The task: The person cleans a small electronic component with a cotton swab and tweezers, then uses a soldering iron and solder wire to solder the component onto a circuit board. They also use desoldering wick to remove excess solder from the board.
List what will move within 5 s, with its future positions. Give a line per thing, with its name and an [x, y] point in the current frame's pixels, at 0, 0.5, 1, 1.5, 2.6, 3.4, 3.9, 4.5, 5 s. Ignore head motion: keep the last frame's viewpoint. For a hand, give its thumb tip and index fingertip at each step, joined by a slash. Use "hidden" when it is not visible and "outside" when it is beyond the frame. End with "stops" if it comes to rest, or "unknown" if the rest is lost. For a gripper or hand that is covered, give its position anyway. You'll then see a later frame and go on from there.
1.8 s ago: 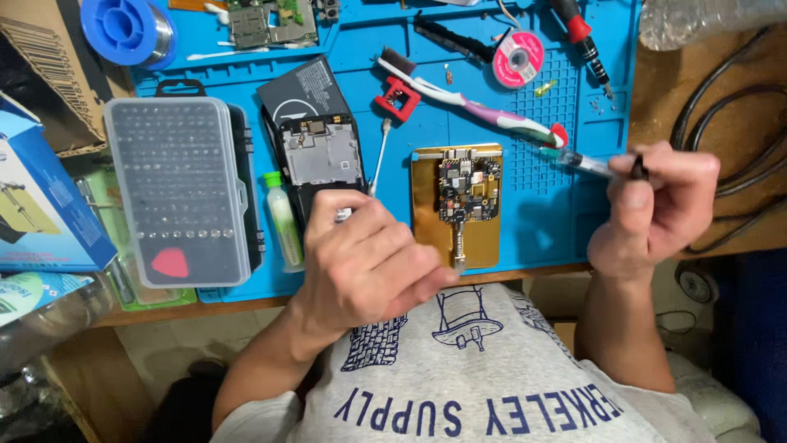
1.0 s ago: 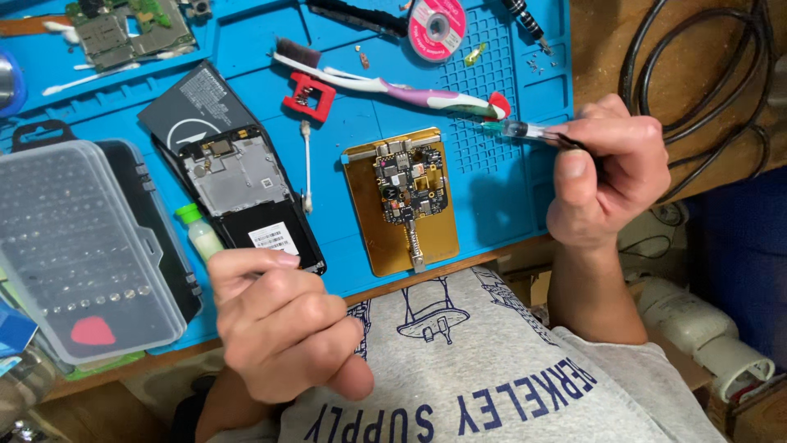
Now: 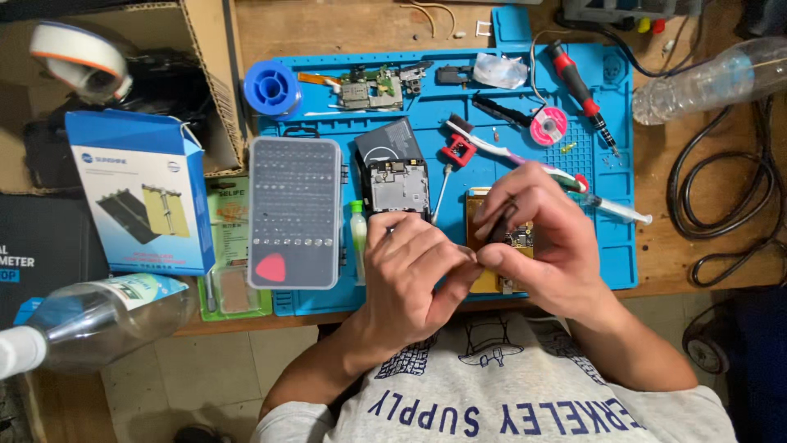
black curved tweezers: [499, 226] [340, 219] [301, 199] [383, 225] [407, 234] stops
blue solder wire spool: [272, 90] [272, 90] [266, 87] hidden [571, 283] [501, 291] [517, 296] [501, 306] [495, 305]
left hand: [482, 260]/[462, 267] [348, 272]/[343, 289] [298, 230]/[292, 268] [373, 239]/[366, 271] [589, 306]/[597, 233] [588, 298]/[564, 272] [601, 333]/[574, 255] [574, 305]/[568, 276] [568, 315]/[558, 286]
right hand: [482, 251]/[507, 242] [342, 182]/[378, 167] [276, 119]/[254, 51] unknown

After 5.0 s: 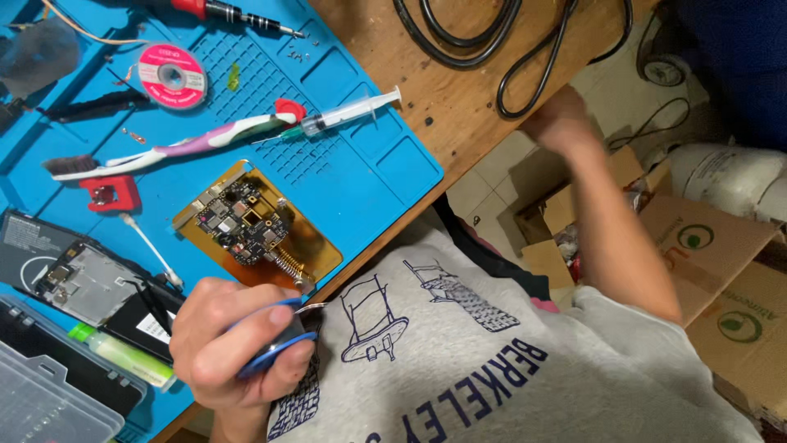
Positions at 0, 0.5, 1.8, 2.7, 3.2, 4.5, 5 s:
blue solder wire spool: [278, 337] [278, 334] [250, 385] outside outside outside outside
soldering iron with teal grip: hidden hidden [543, 183] [314, 331] [300, 311] [302, 298] [345, 243]
left hand: [303, 349]/[280, 316] [305, 336]/[276, 310] [275, 398]/[252, 356] outside outside outside outside
right hand: [510, 121]/[513, 105] [528, 76]/[502, 62] [547, 189]/[557, 176] [374, 365]/[369, 323] [343, 328]/[345, 299] [342, 293]/[314, 265] [380, 264]/[375, 226]

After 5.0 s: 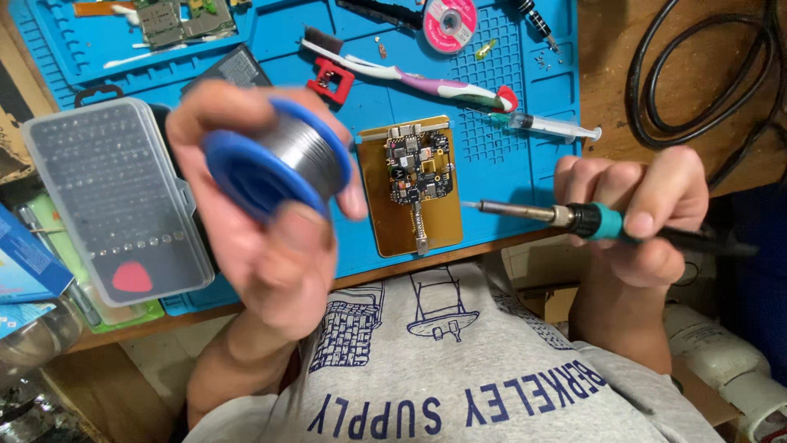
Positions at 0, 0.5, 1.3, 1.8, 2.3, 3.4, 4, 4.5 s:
blue solder wire spool: [278, 162] [385, 206] [382, 207] [383, 209] [384, 208] [391, 211] [351, 209] [363, 147]
soldering iron with teal grip: [595, 221] [595, 190] [575, 198] [573, 197] [573, 197] [577, 198] [592, 181] [584, 196]
left hand: [306, 219]/[259, 127] [418, 233]/[395, 188] [415, 236]/[390, 196] [416, 235]/[391, 196] [416, 234]/[392, 196] [425, 235]/[404, 197] [390, 227]/[363, 195] [379, 153]/[351, 148]
right hand: [636, 251]/[639, 220] [629, 204]/[622, 181] [610, 208]/[610, 186] [608, 208]/[610, 185] [608, 209]/[609, 185] [608, 212]/[611, 188] [625, 203]/[612, 157] [579, 215]/[611, 186]

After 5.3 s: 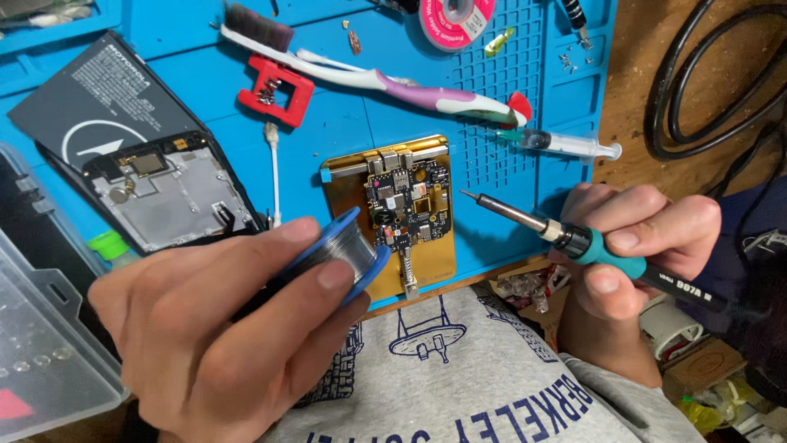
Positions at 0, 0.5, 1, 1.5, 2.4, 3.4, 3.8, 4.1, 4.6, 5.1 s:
blue solder wire spool: [332, 267] [337, 290] [343, 295] [347, 294] stops
soldering iron with teal grip: [593, 249] [571, 248] [565, 248] [564, 246] [561, 251] stops
left hand: [372, 300]/[330, 270] [377, 334]/[333, 292] [385, 338]/[342, 292] [391, 340]/[348, 293] [387, 342]/[351, 298] [395, 350]/[353, 302] stops
right hand: [595, 271]/[632, 245] [579, 271]/[613, 247] [569, 270]/[607, 250] [572, 271]/[612, 252] [568, 276]/[611, 256] [567, 275]/[608, 257] stops

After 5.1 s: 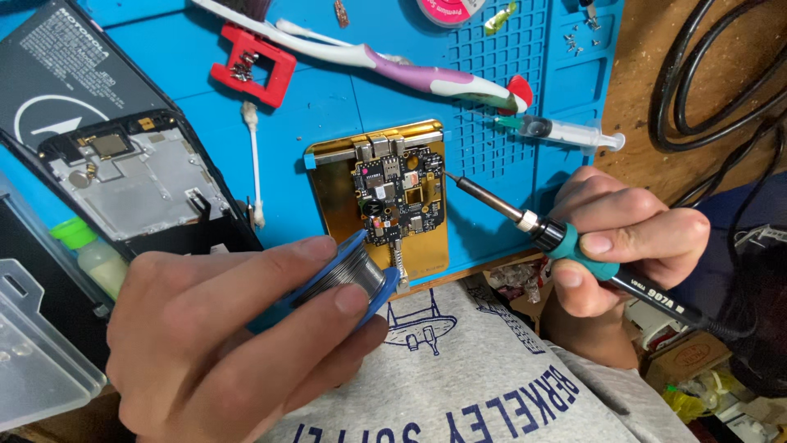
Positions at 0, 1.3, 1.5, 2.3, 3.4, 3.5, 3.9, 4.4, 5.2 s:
blue solder wire spool: [344, 284] outside outside outside stops
soldering iron with teal grip: [562, 241] [606, 312] [590, 321] [596, 318] [588, 340] [583, 286] [517, 285] [563, 267] [755, 304]
right hand: [567, 269]/[610, 251] [613, 403]/[640, 307] [605, 423]/[624, 324] [594, 391]/[607, 325] [553, 394]/[557, 337] [559, 307]/[542, 317] [479, 348]/[459, 318] [507, 320]/[487, 307] [661, 351]/[670, 369]

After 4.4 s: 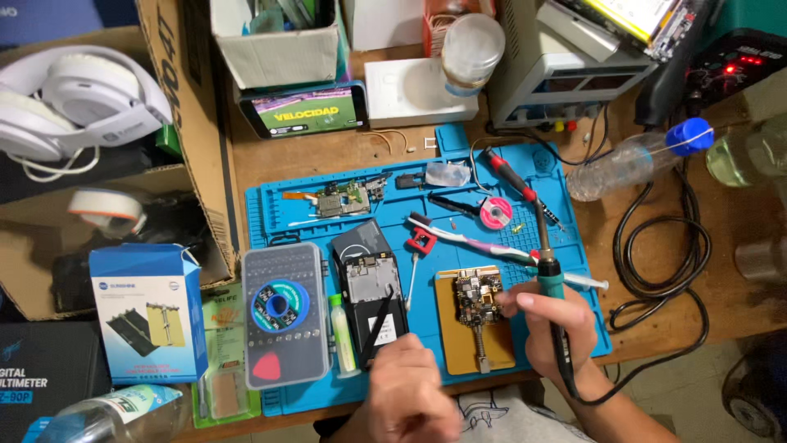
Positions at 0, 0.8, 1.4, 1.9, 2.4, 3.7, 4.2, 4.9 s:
soldering iron with teal grip: [550, 277] [623, 280] [629, 280] [635, 277] [586, 276] [558, 269] [594, 262] [611, 308]
pink desoldering wick spool: [496, 213] [496, 213] [510, 213] [529, 291] [492, 322] [487, 343] [472, 340] [488, 304]
left hand: [453, 427]/[460, 419] [487, 250]/[473, 208] [507, 215]/[500, 197] [527, 294]/[530, 282] [491, 305]/[500, 300] [503, 317]/[500, 312] [491, 315]/[487, 312] [496, 273]/[497, 280]
right hand: [537, 310]/[525, 300] [605, 312]/[605, 312] [614, 308]/[613, 312] [575, 314]/[613, 308] [520, 328]/[567, 310] [528, 326]/[555, 304] [554, 314]/[587, 296] [623, 335]/[632, 311]

